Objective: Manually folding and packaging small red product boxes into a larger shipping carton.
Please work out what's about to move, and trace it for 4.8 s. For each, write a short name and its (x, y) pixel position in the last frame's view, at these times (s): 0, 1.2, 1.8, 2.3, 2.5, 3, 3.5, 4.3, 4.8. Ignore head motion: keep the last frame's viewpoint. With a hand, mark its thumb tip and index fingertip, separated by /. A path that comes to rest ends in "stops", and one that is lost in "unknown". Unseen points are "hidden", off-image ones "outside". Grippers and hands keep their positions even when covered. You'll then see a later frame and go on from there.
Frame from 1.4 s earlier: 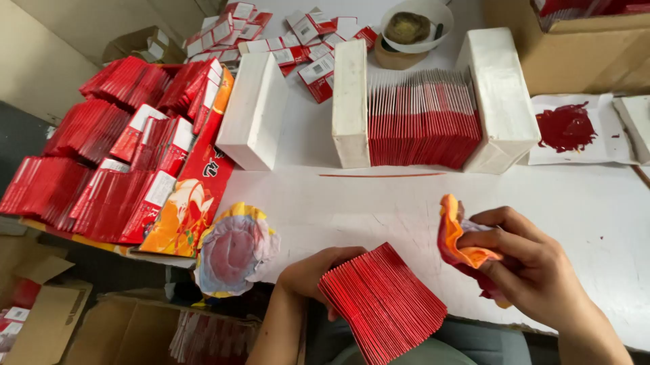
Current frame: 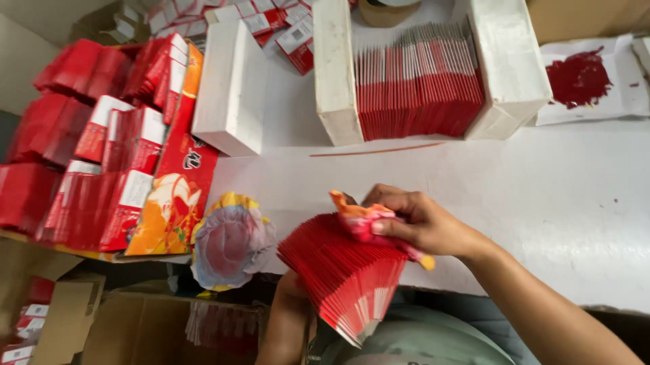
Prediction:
red-stained orange cloth: (374, 225) (456, 198) (476, 205) (507, 192) stops
stack of flat red boxes: (343, 274) (318, 246) (334, 244) (401, 254) (395, 258) (408, 259) (400, 269) (406, 250) (402, 249)
left hand: (311, 296)/(351, 275) (294, 317)/(313, 285) (317, 275)/(323, 224) (419, 290)/(338, 209) (408, 292)/(338, 213) (400, 287)/(332, 226) (404, 297)/(351, 233) (406, 286)/(355, 208) (397, 283)/(349, 211)
right hand: (372, 227)/(366, 229) (483, 179)/(462, 173) (546, 222)/(528, 169) (505, 266)/(428, 210) (504, 272)/(428, 207) (509, 277)/(428, 212) (515, 266)/(428, 205) (517, 239)/(441, 192) (498, 248)/(426, 186)

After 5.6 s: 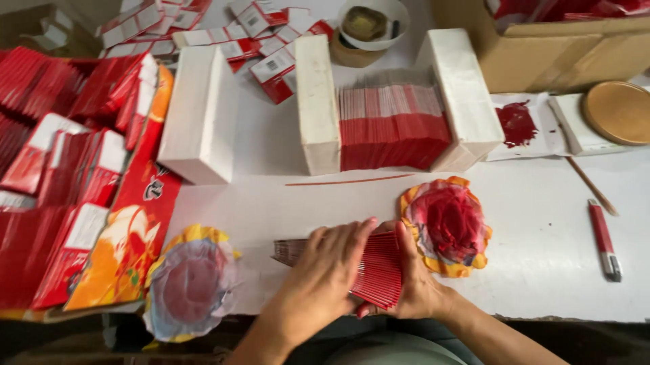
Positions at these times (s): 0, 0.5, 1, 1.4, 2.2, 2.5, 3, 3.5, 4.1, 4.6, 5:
stack of flat red boxes: (361, 268) (485, 238) (598, 55) (478, 30) (413, 95) (401, 62) (372, 41) hidden hidden hidden hidden
row of flat red boxes: (392, 124) (392, 105) (379, 110) (377, 108) (375, 115) (376, 107) (380, 141) (380, 141) hidden hidden hidden
stack of flat red boxes: hidden hidden hidden hidden hidden hidden hidden hidden (162, 336) (222, 251) (231, 269)
long row of flat red boxes: hidden hidden hidden hidden hidden hidden hidden outside outside outside (311, 361)
left hand: (357, 278)/(369, 220) (445, 108)/(451, 98) (430, 127)/(431, 110) (429, 127)/(428, 111) (418, 133)/(407, 113) (420, 124)/(419, 67) (409, 196)/(418, 151) (365, 325)/(360, 301) (197, 342)/(188, 339) (220, 246)/(196, 244) (215, 263)/(194, 265)
right hand: (365, 320)/(405, 232) (552, 313)/(626, 224) (569, 103)/outside (430, 12)/outside (360, 80)/(380, 68) (350, 34)/(380, 52) (392, 44)/(383, 31) (308, 316)/(282, 316) outside outside outside

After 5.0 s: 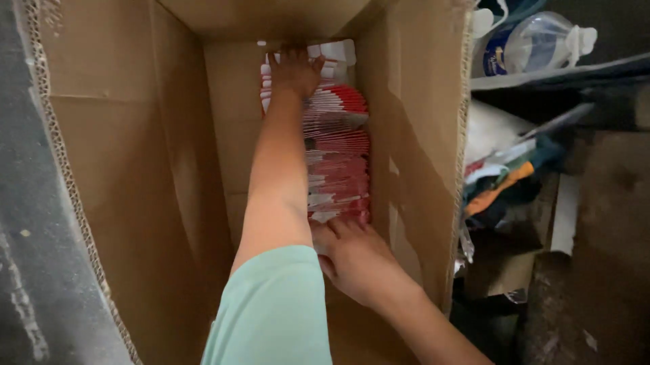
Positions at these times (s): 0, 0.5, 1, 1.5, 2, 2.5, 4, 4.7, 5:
stack of flat red boxes: (317, 86) (287, 134) (315, 121) (421, 159) (474, 204) (407, 181) hidden outside outside
long row of flat red boxes: (337, 172) (312, 223) (330, 219) (399, 243) (424, 275) (424, 275) hidden hidden hidden
left hand: (321, 57)/(302, 43) (280, 163)/(275, 117) (304, 135)/(300, 102) (395, 183)/(413, 135) (444, 218)/(471, 179) (388, 201)/(419, 160) unknown
right hand: (319, 262)/(317, 234) (329, 269)/(320, 249) (362, 200)/(339, 158) (426, 238)/(416, 204) (454, 279)/(448, 247) (404, 276)/(395, 238) outside outside outside

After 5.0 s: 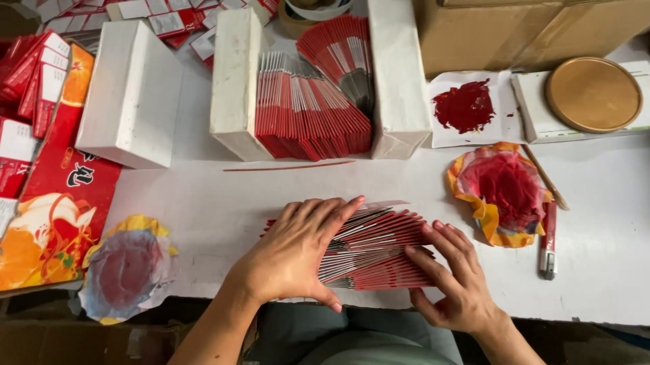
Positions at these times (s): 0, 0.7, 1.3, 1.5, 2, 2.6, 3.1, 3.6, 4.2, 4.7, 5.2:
stack of flat red boxes: (355, 248) (347, 249) (342, 253) (344, 254) (365, 242) (342, 251) (344, 254) (341, 255) (342, 259) (335, 259) (336, 258)
left hand: (334, 316)/(357, 194) (307, 313)/(343, 194) (306, 316)/(337, 199) (313, 300)/(336, 199) (327, 260)/(335, 198) (322, 301)/(335, 220) (312, 321)/(324, 221) (322, 251)/(333, 207) (361, 264)/(358, 189) (357, 255)/(357, 188) (358, 251)/(356, 188)
right hand: (417, 284)/(410, 249) (404, 300)/(404, 260) (380, 302)/(379, 273) (388, 305)/(377, 280) (396, 282)/(380, 262) (351, 302)/(368, 307) (334, 308)/(325, 273) (328, 302)/(311, 277) (327, 301)/(310, 278) (324, 307)/(308, 283) (325, 307)/(310, 283)

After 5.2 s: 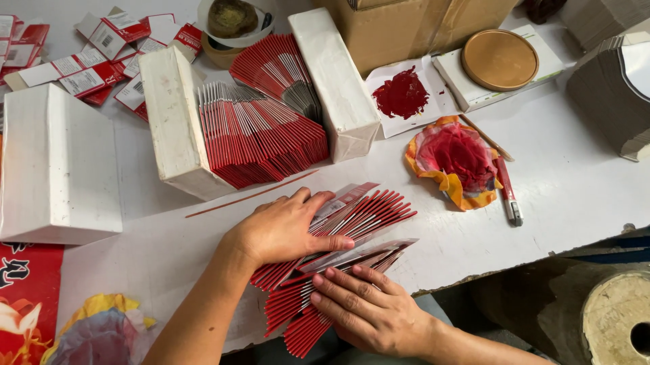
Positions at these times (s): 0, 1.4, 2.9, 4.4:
stack of flat red boxes: (330, 264) (330, 261) (322, 309) (310, 271)
small bundle of flat red and white boxes: hidden hidden (125, 297) (134, 248)
left hand: (349, 248)/(326, 195) (351, 245)/(328, 194) (113, 315)/(92, 278) (325, 312)/(257, 251)
right hand: (336, 315)/(315, 294) (337, 322)/(314, 291) (339, 317)/(298, 283) (315, 305)/(322, 204)

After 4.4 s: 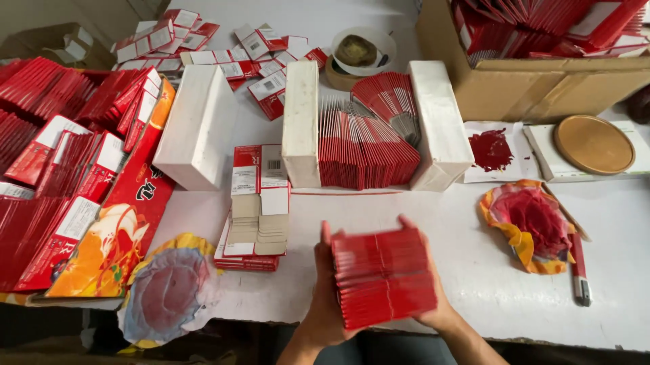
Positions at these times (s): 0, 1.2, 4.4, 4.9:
small bundle of flat red and white boxes: (256, 208) (256, 208) outside (610, 206)
left hand: (386, 320)/(351, 242) (395, 298)/(369, 239) unknown
right hand: (380, 310)/(405, 224) (427, 282)/(404, 244) outside outside

